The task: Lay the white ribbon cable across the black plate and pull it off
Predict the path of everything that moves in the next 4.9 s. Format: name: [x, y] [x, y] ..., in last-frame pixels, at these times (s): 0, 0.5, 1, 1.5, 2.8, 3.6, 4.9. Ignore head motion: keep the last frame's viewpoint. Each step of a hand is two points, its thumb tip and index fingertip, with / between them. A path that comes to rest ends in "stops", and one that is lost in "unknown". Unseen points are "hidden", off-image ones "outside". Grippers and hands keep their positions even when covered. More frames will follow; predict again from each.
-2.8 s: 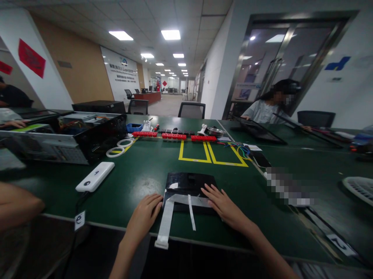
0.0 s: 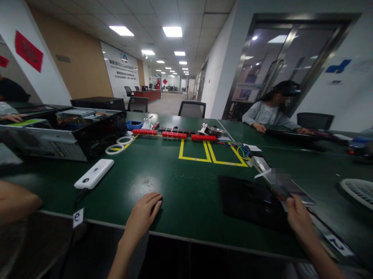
black plate: [256, 201] [240, 203] [200, 203] [187, 199] [186, 196] [186, 196] [187, 192]
white ribbon cable: [267, 172] [265, 172] [236, 169] [201, 160] [185, 205] [184, 200] [184, 197]
left hand: [160, 203]/[164, 196] [160, 203]/[163, 196] [164, 210]/[167, 193] [164, 214]/[169, 199] [186, 231]/[190, 212] [176, 212]/[189, 207] [147, 198]/[150, 192]
right hand: [289, 197]/[285, 193] [274, 194]/[272, 191] [237, 191]/[235, 191] [216, 184]/[209, 181] [206, 201]/[208, 205] [208, 201]/[209, 205] [210, 203]/[201, 192]

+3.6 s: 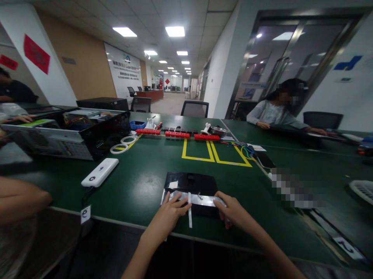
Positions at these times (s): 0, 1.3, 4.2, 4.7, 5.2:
left hand: [181, 211]/[193, 206] [152, 196]/[155, 190] [152, 197]/[154, 192] [152, 197]/[155, 191] [163, 201]/[167, 193]
right hand: [213, 200]/[214, 204] [215, 202]/[205, 192] unknown

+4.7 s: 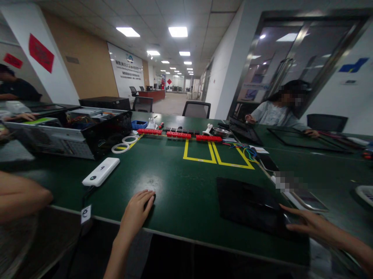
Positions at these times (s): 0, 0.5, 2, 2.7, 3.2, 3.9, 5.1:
white ribbon cable: hidden hidden [209, 180] [201, 199] [196, 199] stops
left hand: [154, 199]/[157, 193] [165, 204]/[169, 195] unknown

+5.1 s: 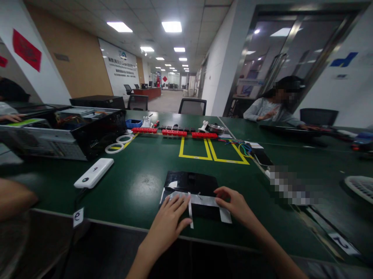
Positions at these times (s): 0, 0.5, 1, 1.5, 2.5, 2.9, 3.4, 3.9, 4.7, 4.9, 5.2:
black plate: [191, 193] [191, 193] [211, 194] [252, 197] [260, 199] [260, 199] [252, 199] [245, 198] [189, 186] stops
white ribbon cable: [189, 198] [189, 197] [208, 196] [251, 202] [266, 207] [281, 207] [307, 208] [344, 209] [254, 174] [249, 160] [194, 181]
left hand: [188, 218]/[191, 197] [160, 199]/[164, 192] [156, 197]/[159, 191] [156, 198]/[159, 192] [156, 199]/[158, 193] [156, 198]/[158, 193] [156, 198]/[158, 192] [155, 198]/[158, 192] [163, 208]/[168, 192] [162, 207]/[168, 196] [160, 207]/[167, 198]
right hand: [217, 198]/[214, 194] [210, 206]/[203, 194] [233, 209]/[225, 191] [282, 217]/[269, 201] [298, 218]/[298, 216] unknown

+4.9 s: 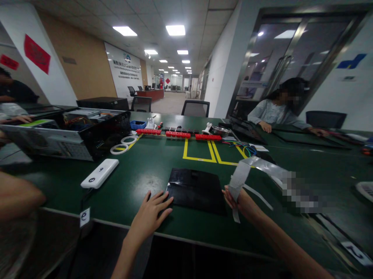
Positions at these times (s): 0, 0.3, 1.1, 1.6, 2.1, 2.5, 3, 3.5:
black plate: [195, 189] [195, 189] [195, 189] [195, 189] [195, 189] [195, 189] [199, 191] [239, 199]
white ribbon cable: [259, 164] [201, 184] [192, 195] [192, 196] [192, 196] [193, 195] [194, 195] [235, 203]
left hand: [170, 210]/[175, 198] [168, 209]/[174, 201] [180, 208]/[185, 196] [198, 216]/[198, 200] [197, 217]/[198, 198] [172, 199]/[174, 190] [159, 200]/[160, 193] [159, 200]/[160, 193]
right hand: [223, 185]/[232, 200] [212, 185]/[219, 196] [204, 188]/[209, 198] [209, 192]/[209, 195] [221, 199]/[220, 198] [222, 200]/[214, 193] [212, 212]/[204, 195] [259, 221]/[247, 203]

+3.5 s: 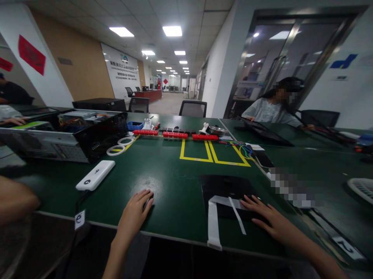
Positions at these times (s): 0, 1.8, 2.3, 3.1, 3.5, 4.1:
black plate: [232, 198] [258, 205] [258, 205] [205, 199] [182, 193] [184, 192]
white ribbon cable: [228, 201] hidden hidden [238, 255] [199, 251] [213, 247]
left hand: [153, 200]/[154, 193] [151, 200]/[154, 193] [151, 201]/[153, 193] [152, 201]/[155, 192] [158, 213]/[162, 196] [157, 208]/[163, 195]

